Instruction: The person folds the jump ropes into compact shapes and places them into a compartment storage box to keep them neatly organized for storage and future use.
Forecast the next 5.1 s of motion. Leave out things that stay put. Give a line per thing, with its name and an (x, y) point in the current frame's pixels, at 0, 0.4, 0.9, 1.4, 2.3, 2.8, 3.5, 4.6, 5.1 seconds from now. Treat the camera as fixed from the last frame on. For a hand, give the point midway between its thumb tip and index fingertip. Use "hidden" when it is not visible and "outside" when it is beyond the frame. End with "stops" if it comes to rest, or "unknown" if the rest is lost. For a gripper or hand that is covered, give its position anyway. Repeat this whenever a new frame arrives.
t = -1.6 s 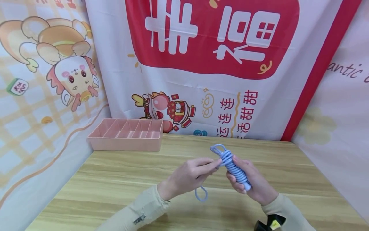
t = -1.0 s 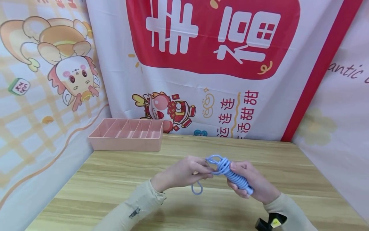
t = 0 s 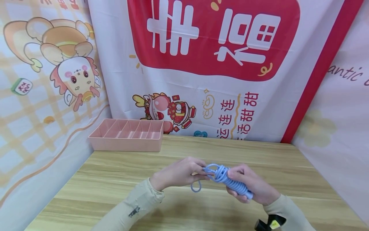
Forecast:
blue coiled jump rope: (229, 181) (228, 186) (222, 190) (220, 192) (219, 190) (225, 188) (222, 186) (229, 179) (229, 178)
left hand: (206, 178) (204, 173) (205, 167) (210, 171) (214, 170) (216, 175) (211, 160) (202, 160) (204, 163)
right hand: (224, 177) (221, 181) (216, 189) (213, 194) (213, 194) (212, 183) (212, 183) (220, 173) (221, 174)

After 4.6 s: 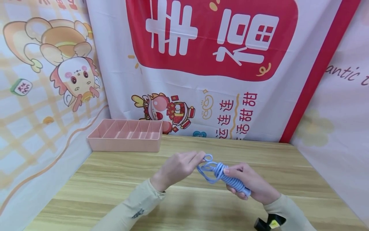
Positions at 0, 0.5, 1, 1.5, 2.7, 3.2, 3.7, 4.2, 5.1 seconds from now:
left hand: (202, 159) (204, 163) (206, 166) (208, 162) (206, 164) (207, 165) (208, 166) (208, 165) (206, 164)

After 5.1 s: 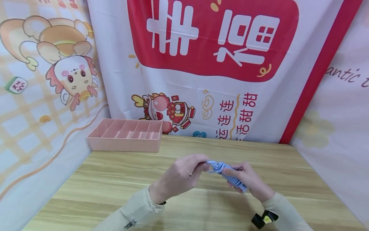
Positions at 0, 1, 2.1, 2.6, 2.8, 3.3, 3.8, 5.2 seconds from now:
blue coiled jump rope: (228, 175) (231, 166) (226, 168) (226, 163) (227, 164) (226, 164) (225, 166) (219, 168)
left hand: (207, 165) (197, 150) (194, 149) (201, 157) (203, 160) (209, 168) (213, 171) (218, 171)
right hand: (219, 171) (223, 161) (217, 163) (220, 159) (220, 159) (221, 159) (219, 161) (216, 165)

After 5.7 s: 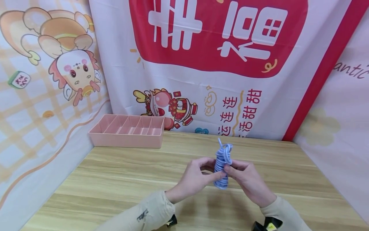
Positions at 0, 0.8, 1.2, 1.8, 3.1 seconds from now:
blue coiled jump rope: (222, 167) (216, 159) (205, 150) (179, 137) (155, 125)
left hand: (221, 168) (215, 160) (204, 153) (179, 139) (153, 123)
right hand: (219, 163) (222, 159) (224, 158) stops

